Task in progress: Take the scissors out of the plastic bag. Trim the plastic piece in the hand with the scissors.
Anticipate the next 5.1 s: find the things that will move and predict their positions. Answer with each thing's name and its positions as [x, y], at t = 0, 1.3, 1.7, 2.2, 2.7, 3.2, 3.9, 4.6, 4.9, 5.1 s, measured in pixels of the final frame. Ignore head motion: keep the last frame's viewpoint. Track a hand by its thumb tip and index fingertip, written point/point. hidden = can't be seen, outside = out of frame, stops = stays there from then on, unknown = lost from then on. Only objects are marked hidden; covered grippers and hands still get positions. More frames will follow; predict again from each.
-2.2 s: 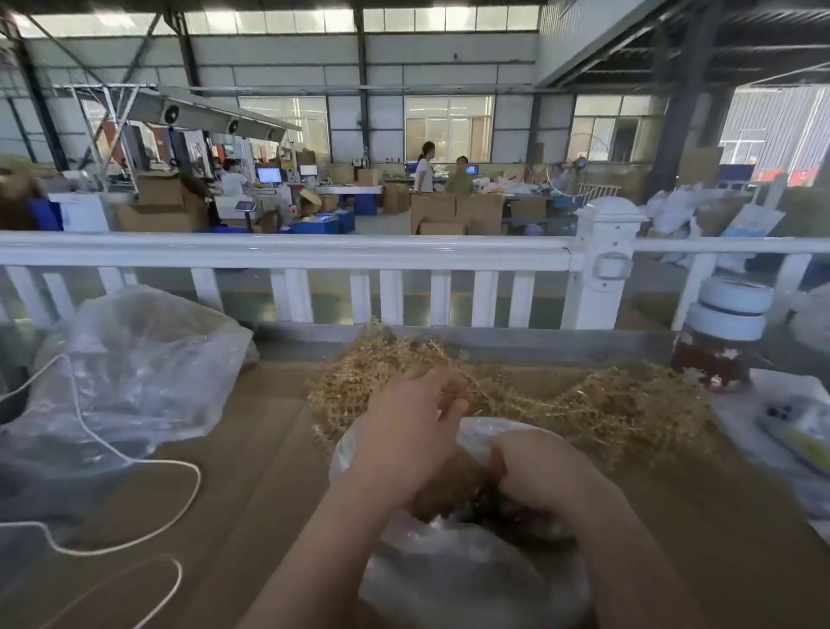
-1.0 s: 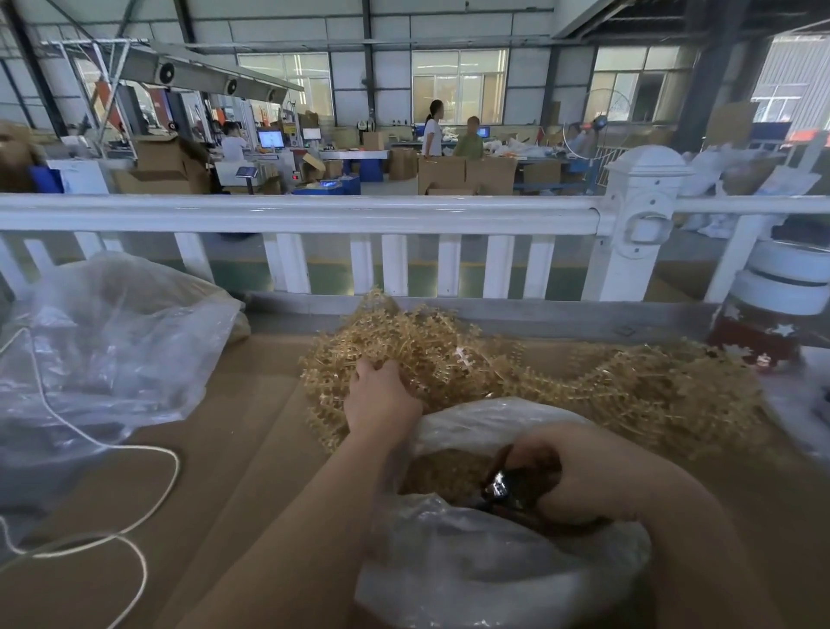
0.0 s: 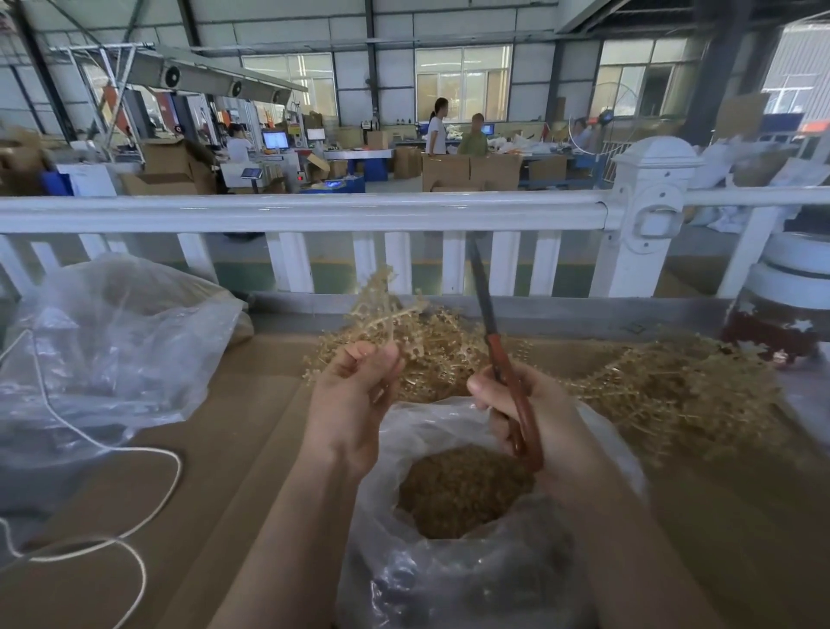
red-handled scissors: [497, 350] [508, 363] [526, 358] [515, 361] [513, 358] [503, 359] [490, 365] [502, 360] [494, 369] [488, 370]
gold plastic sprig: [386, 322] [451, 398] [454, 390] [441, 385] [429, 384] [426, 389] [437, 402] stops
left hand: [396, 351]/[376, 355] [432, 382]/[431, 364] [419, 377]/[438, 376] [433, 385]/[426, 379] [418, 376]/[424, 384] [432, 393]/[427, 407] [435, 398]/[439, 401] [448, 421]/[446, 377] [465, 427]/[452, 414] [463, 428]/[451, 428]
right hand: [465, 387]/[470, 387] [462, 400]/[476, 386] [474, 388]/[491, 380] [463, 397]/[477, 381] [466, 391]/[473, 384] [456, 402]/[470, 383] [455, 391]/[462, 388] [453, 400]/[475, 388] [450, 406]/[469, 391] [449, 401]/[467, 393]

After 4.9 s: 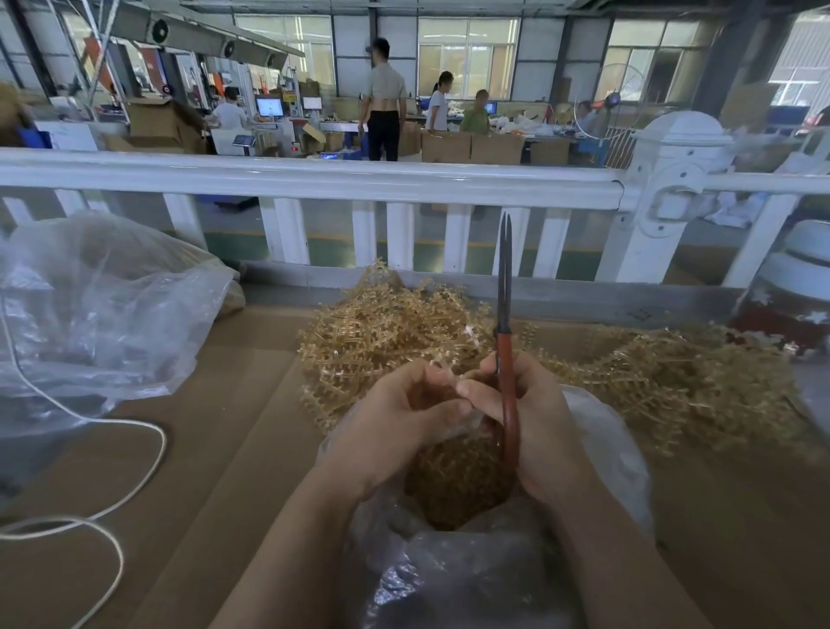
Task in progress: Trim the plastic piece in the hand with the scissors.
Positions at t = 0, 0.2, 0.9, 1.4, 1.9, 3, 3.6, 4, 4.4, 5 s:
red-handled scissors: [504, 348] [498, 349] [482, 331] [476, 327] [486, 321] [493, 336] [482, 357] stops
gold plastic sprig: [451, 385] [447, 385] [444, 356] [439, 348] [431, 347] [411, 333] [408, 331] stops
left hand: [473, 408]/[459, 393] [470, 409]/[458, 409] [453, 355]/[446, 362] [434, 345]/[434, 353] [456, 362]/[436, 348] [429, 344]/[416, 328] [429, 346]/[414, 331] stops
right hand: [457, 385]/[477, 371] [455, 380]/[475, 373] [448, 353]/[476, 351] [445, 352]/[473, 348] [452, 354]/[473, 341] [459, 365]/[497, 343] [458, 393]/[493, 366] [461, 389]/[503, 372] [459, 389]/[507, 375] [460, 396]/[509, 380]

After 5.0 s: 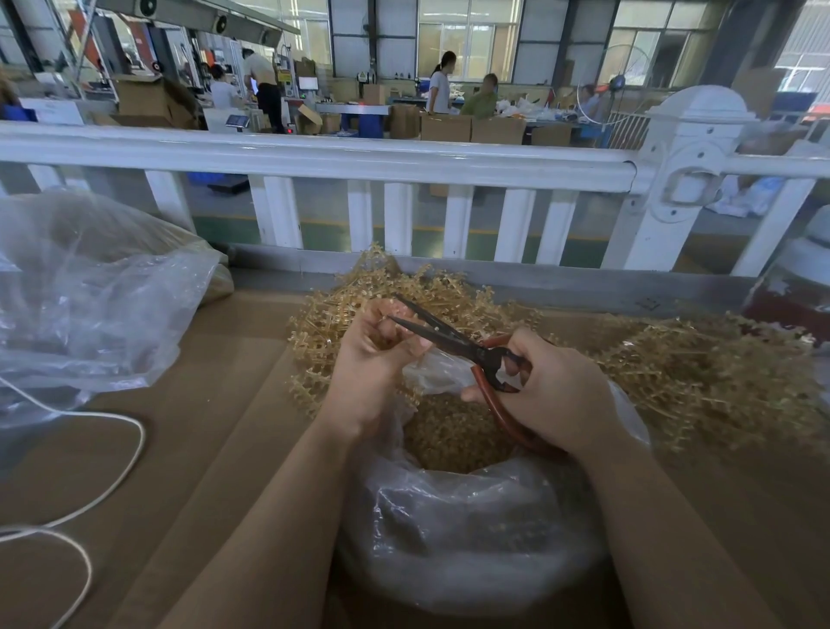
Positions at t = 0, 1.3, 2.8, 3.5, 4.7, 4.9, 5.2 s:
gold plastic sprig: [401, 324] [404, 327] [427, 334] [428, 335] [418, 330] [426, 334] [426, 334]
left hand: [424, 344]/[412, 328] [430, 344]/[423, 326] [430, 350]/[441, 345] [429, 348]/[436, 348] [418, 334]/[429, 335] [431, 343]/[442, 339] [426, 343]/[434, 346]
right hand: [461, 396]/[514, 377] [462, 393]/[515, 377] [463, 385]/[513, 370] [466, 390]/[499, 362] [466, 387]/[519, 375] [463, 386]/[516, 370] [463, 392]/[511, 375]

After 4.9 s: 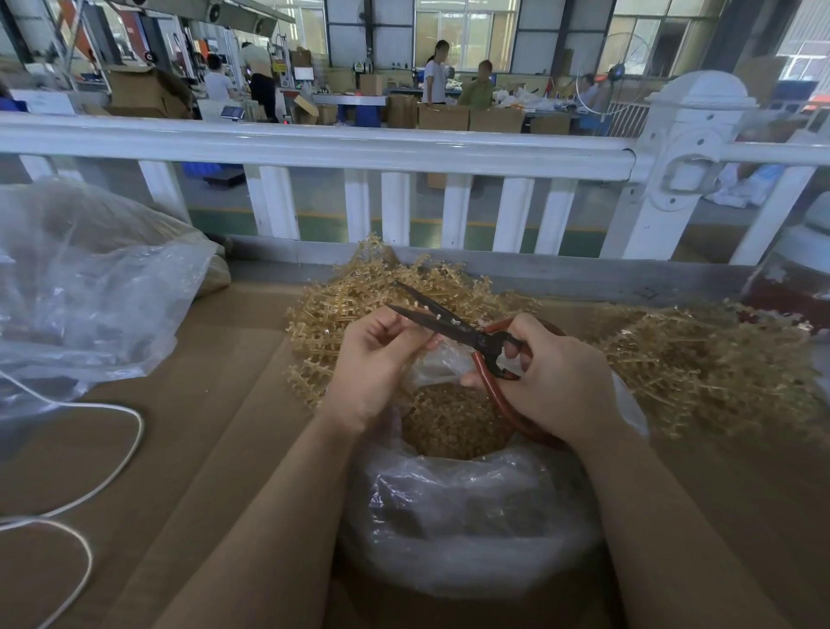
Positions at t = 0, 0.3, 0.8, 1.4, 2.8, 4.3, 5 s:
red-handled scissors: [485, 345] [484, 346] [484, 345] [483, 349] [481, 348] [476, 328] [555, 281]
gold plastic sprig: [425, 320] [424, 320] [425, 326] [426, 330] [434, 342] [445, 344] [472, 314]
left hand: [430, 329]/[441, 325] [425, 329]/[433, 332] [425, 328]/[437, 323] [424, 331]/[442, 332] [422, 332]/[446, 346] [432, 318]/[447, 334] [427, 315]/[442, 316]
right hand: [462, 371]/[514, 355] [462, 377]/[510, 360] [462, 371]/[500, 350] [461, 377]/[513, 358] [457, 389]/[502, 368] [442, 357]/[462, 344] [505, 319]/[522, 313]

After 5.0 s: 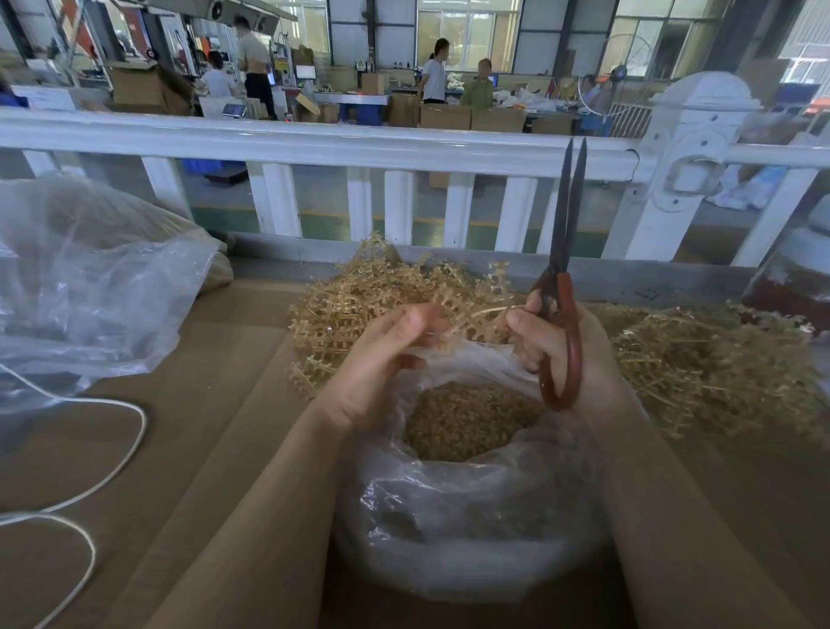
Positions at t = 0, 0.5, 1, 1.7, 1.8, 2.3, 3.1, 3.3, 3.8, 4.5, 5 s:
red-handled scissors: [559, 280] [539, 285] [493, 317] [479, 339] [478, 337] [478, 338] [482, 339] [482, 338] [481, 335] [477, 334] [474, 333]
gold plastic sprig: [476, 313] [465, 315] [413, 304] [407, 307] [408, 306] [403, 306] [399, 311] [399, 314] [409, 309] [422, 318] [414, 319]
left hand: [432, 313]/[446, 314] [458, 328]/[462, 347] [426, 312]/[424, 312] [416, 317]/[418, 309] [419, 322]/[421, 312] [420, 328]/[414, 328] [422, 326]/[418, 328] [425, 325]/[417, 329] [421, 320]/[423, 312] [434, 330]/[431, 338] [429, 328]/[430, 336]
right hand: [509, 317]/[526, 311] [491, 322]/[512, 320] [458, 349]/[488, 328] [453, 375]/[489, 347] [453, 374]/[490, 349] [454, 372]/[509, 360] [458, 372]/[493, 343] [457, 372]/[494, 345] [456, 368]/[495, 341] [453, 366]/[500, 346] [450, 361]/[502, 348]

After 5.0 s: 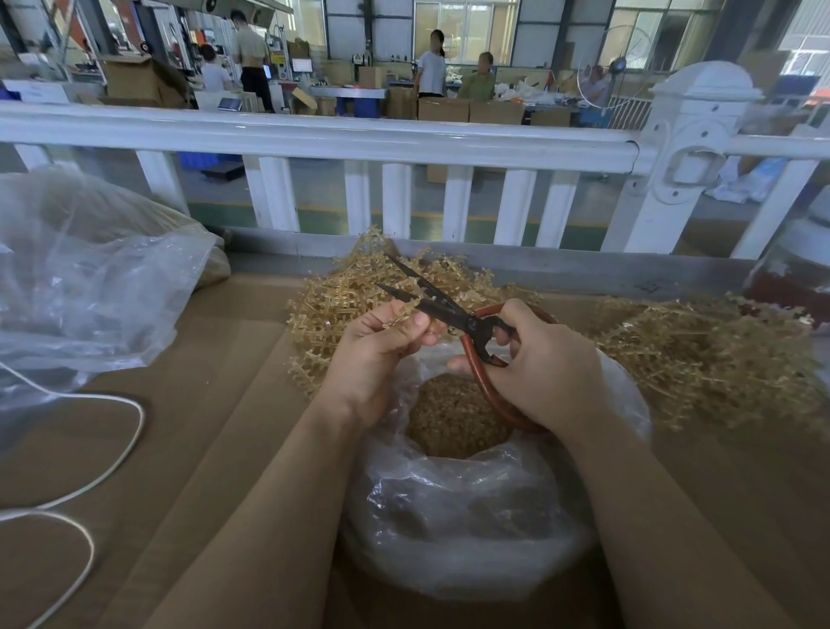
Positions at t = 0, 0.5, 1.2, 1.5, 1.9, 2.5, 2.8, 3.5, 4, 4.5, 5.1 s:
red-handled scissors: [473, 327] [474, 327] [476, 334] [475, 336] [486, 305] [510, 288] [519, 282] [507, 285] [525, 277] [510, 287] [508, 285]
gold plastic sprig: [414, 313] [414, 317] [402, 298] [398, 297] [435, 313] [458, 310] [463, 304] [460, 316] [461, 313] [450, 318] [435, 315]
left hand: [428, 322]/[429, 330] [427, 321]/[429, 327] [408, 312]/[406, 304] [396, 303]/[398, 296] [437, 324]/[438, 321] [443, 321]/[444, 341] [446, 319]/[453, 354] [459, 330]/[454, 345] [465, 331]/[434, 315] [457, 324]/[442, 327] [465, 332]/[459, 333]
right hand: [449, 355]/[502, 341] [449, 361]/[499, 344] [453, 366]/[498, 350] [454, 362]/[500, 353] [452, 334]/[474, 322] [475, 310]/[496, 299] [477, 303]/[503, 288] [463, 306]/[494, 297] [471, 309]/[494, 306] [467, 324]/[479, 318] [462, 317]/[481, 311]

